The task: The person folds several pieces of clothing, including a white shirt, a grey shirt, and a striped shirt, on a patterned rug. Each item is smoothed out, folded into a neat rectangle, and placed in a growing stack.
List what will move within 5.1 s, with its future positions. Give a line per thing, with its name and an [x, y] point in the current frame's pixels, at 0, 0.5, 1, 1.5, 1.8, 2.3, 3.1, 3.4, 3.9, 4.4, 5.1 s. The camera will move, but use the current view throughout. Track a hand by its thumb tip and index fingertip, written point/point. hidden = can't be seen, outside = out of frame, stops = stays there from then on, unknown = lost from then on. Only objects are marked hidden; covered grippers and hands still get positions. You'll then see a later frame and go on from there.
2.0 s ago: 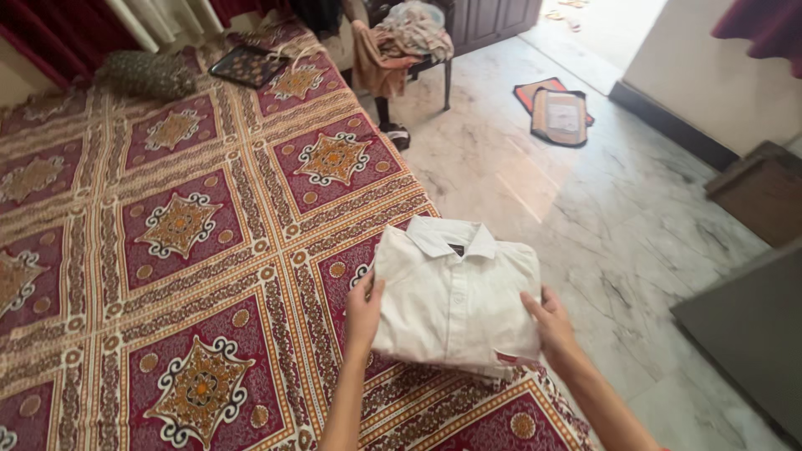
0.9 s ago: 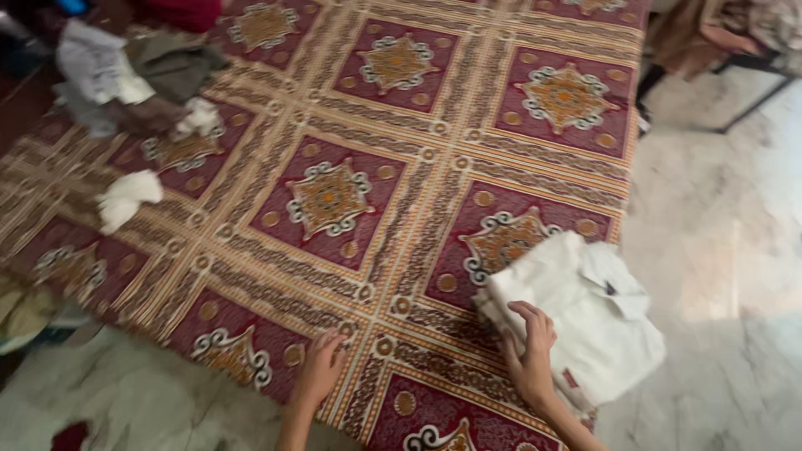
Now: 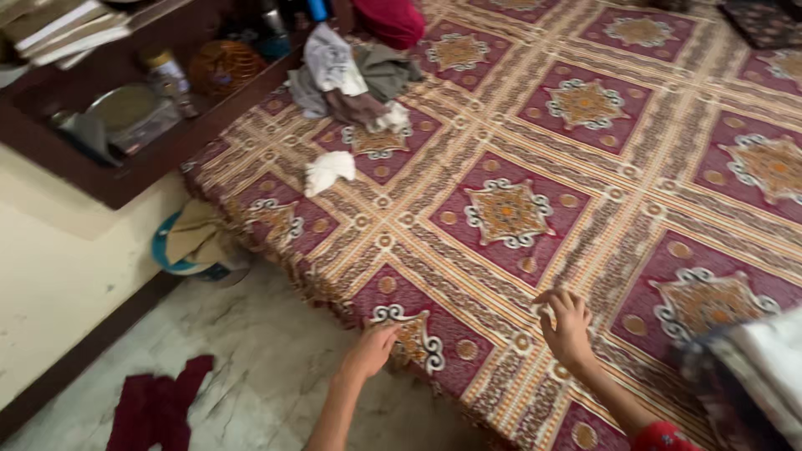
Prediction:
white tank top: [328, 172] [328, 172] [328, 172] [328, 172] [328, 172] [328, 151] [392, 168] [384, 199] [409, 209] [409, 184] [459, 187]
left hand: [396, 334]/[399, 321] [326, 286]/[326, 294] [291, 239]/[292, 236] [269, 171]/[273, 170] [266, 173]/[272, 173] [294, 169]/[302, 173] [380, 170]/[390, 168] [388, 189]/[395, 182] [361, 183]/[361, 186] [363, 128]/[367, 128] [374, 177]/[377, 176]
right hand: [543, 317]/[537, 303] [457, 270]/[450, 258] [390, 209]/[384, 199] [339, 181]/[342, 167] [345, 178]/[345, 166] [350, 157]/[350, 151] [424, 152]/[428, 147] [450, 188]/[444, 177] [479, 205]/[485, 207] [502, 186]/[507, 173] [503, 248]/[512, 235]

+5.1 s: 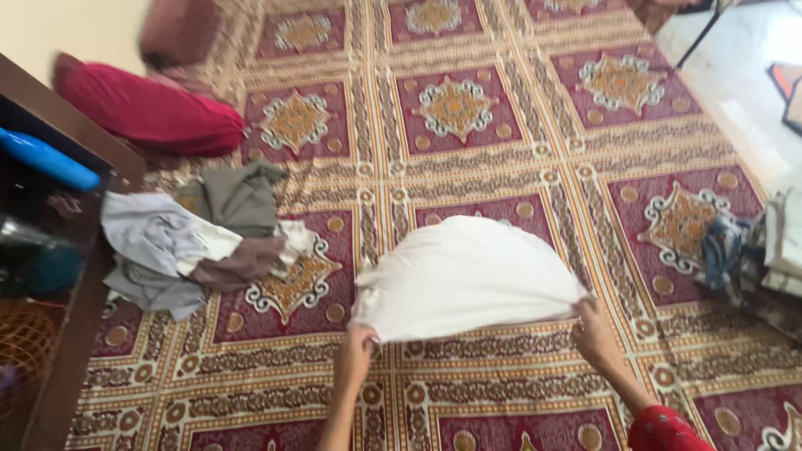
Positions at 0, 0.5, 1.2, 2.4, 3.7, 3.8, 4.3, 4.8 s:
white tank top: [466, 279] [464, 289] [451, 280] [455, 285] [470, 294] [471, 299] [463, 295] [461, 285]
left hand: [371, 341]/[372, 335] [410, 371]/[405, 371] [419, 358]/[395, 345] [390, 329]/[392, 333] [393, 362]/[394, 367] [396, 368]/[396, 371] [422, 378]/[418, 384] [453, 351]/[455, 363]
right hand: [575, 320]/[572, 301] [552, 360]/[558, 332] [542, 325]/[541, 327] [590, 315]/[590, 316] [595, 364]/[591, 364] [593, 373]/[592, 374] [513, 296]/[509, 289] [448, 252]/[448, 231]

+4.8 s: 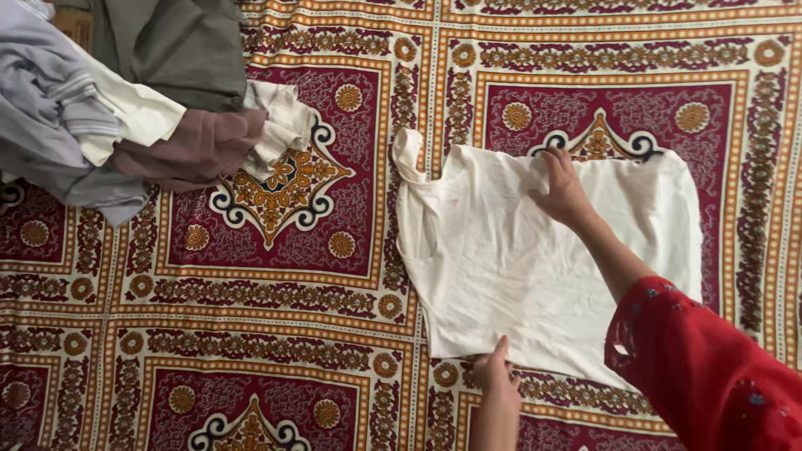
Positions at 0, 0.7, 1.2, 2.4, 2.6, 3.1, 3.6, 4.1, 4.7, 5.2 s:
white tank top: [545, 261] [562, 272] [679, 370] [668, 357] [708, 307] [673, 293] [570, 354] [570, 339] [564, 243] [568, 248]
left hand: [504, 341]/[502, 351] [452, 320]/[454, 327] [414, 319]/[410, 292] [458, 286]/[463, 258] [463, 209]/[478, 186] [422, 284]/[429, 270] [421, 407]/[425, 389] [427, 380]/[431, 367] [464, 220]/[429, 181] [540, 291]/[530, 247]
right hand: [533, 191]/[545, 156] [691, 154]/[670, 163] outside outside outside outside outside/[703, 440] [729, 424]/[723, 403] [677, 239]/[692, 219] [569, 267]/[583, 230]

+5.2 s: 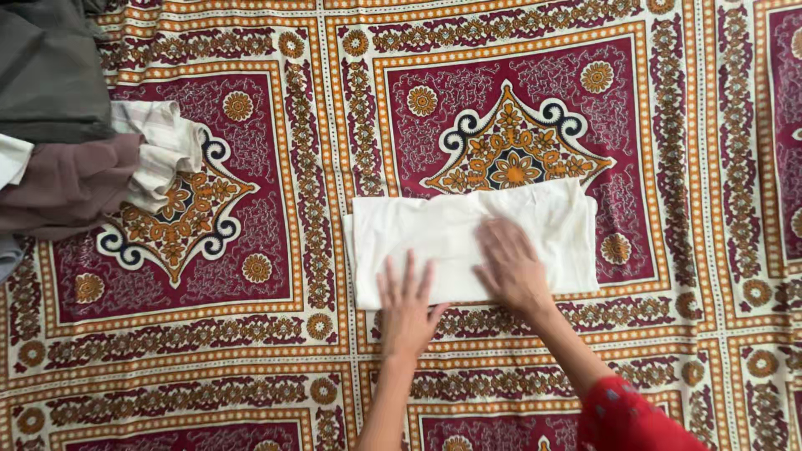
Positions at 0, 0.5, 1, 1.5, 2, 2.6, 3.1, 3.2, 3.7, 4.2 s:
white tank top: [471, 243] [476, 241] [435, 245] [404, 235] [409, 232] [411, 233] [403, 234] [405, 232] [430, 265] outside
left hand: [451, 294]/[431, 253] [406, 307]/[384, 276] [414, 313]/[380, 278] [412, 314]/[384, 286] [414, 321]/[388, 284] [381, 288]/[376, 291] [380, 286]/[354, 274] [380, 284]/[354, 273] [362, 325]/[386, 293] [393, 408]/[464, 376]
right hand: [476, 262]/[482, 222] [555, 268]/[614, 254] [471, 239]/[493, 211] [450, 268]/[486, 241] [467, 269]/[469, 265] [462, 276]/[468, 274] [441, 247]/[472, 213] [437, 255]/[470, 226] [447, 299]/[446, 258] outside

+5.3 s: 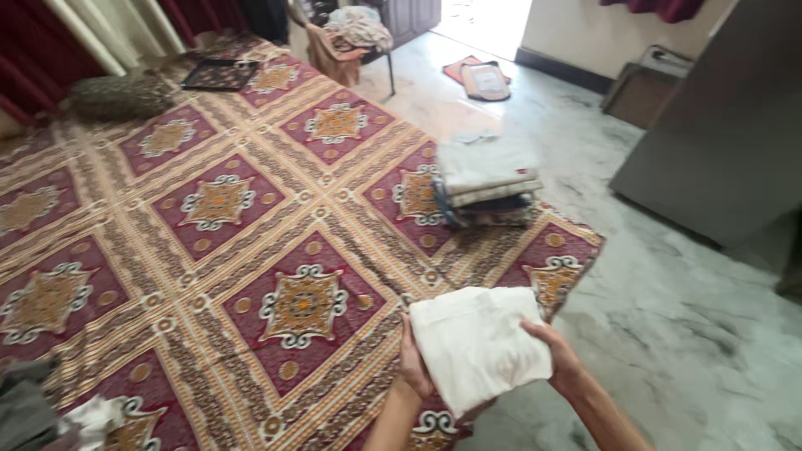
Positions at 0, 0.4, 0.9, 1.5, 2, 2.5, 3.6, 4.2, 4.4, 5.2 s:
white tank top: [480, 345] [589, 310] [593, 260] [539, 220] [483, 207] [431, 195] [392, 193] stops
left hand: [401, 312]/[452, 301] [558, 307]/[556, 292] [560, 223]/[572, 223] [518, 185]/[528, 187] [462, 180]/[471, 180] [414, 169]/[421, 169] [389, 281]/[388, 277] [444, 392]/[437, 383] [442, 409]/[434, 406] outside
right hand: [526, 324]/[512, 317] [653, 288]/[624, 285] [645, 238]/[625, 244] [582, 183]/[572, 185] [517, 149]/[505, 152] [454, 138]/[444, 141] [445, 178]/[431, 160] [475, 240]/[453, 226] [474, 252]/[450, 239] [363, 376]/[324, 363]

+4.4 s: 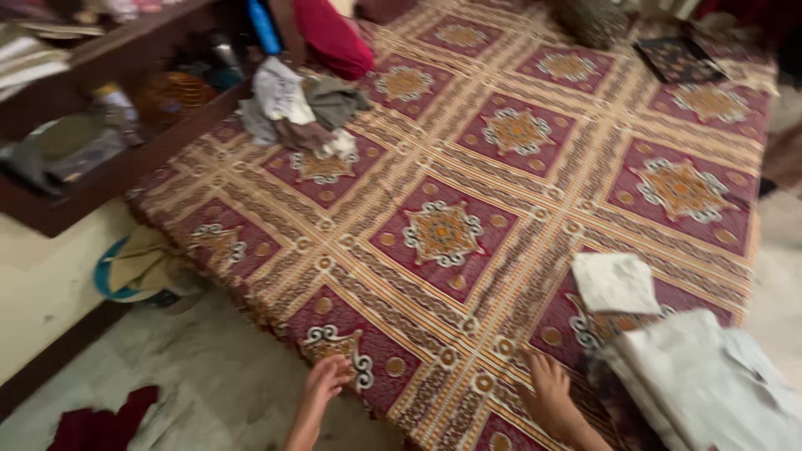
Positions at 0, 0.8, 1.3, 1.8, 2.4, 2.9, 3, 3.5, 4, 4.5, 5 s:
light lavender-grey garment: [276, 95] [276, 95] [276, 95] [276, 95] [276, 95] [276, 95] [267, 80] [240, 98] [232, 146] [265, 167] [298, 206]
left hand: [332, 367]/[340, 362] [233, 293]/[228, 267] [208, 241]/[209, 213] [203, 175]/[207, 153] [228, 120]/[230, 100] [238, 125]/[243, 113] [237, 126]/[243, 114] [249, 131]/[253, 109] [264, 152]/[270, 154] [250, 140]/[257, 147] [272, 191]/[282, 192]
right hand: [517, 387]/[522, 350] [349, 290]/[349, 254] [350, 254]/[353, 224] [314, 189]/[327, 159] [281, 120]/[297, 98] [283, 113]/[283, 103] [271, 95]/[272, 89] [248, 114]/[249, 118] [240, 128]/[252, 127] [303, 165]/[314, 169] [293, 149]/[304, 156]

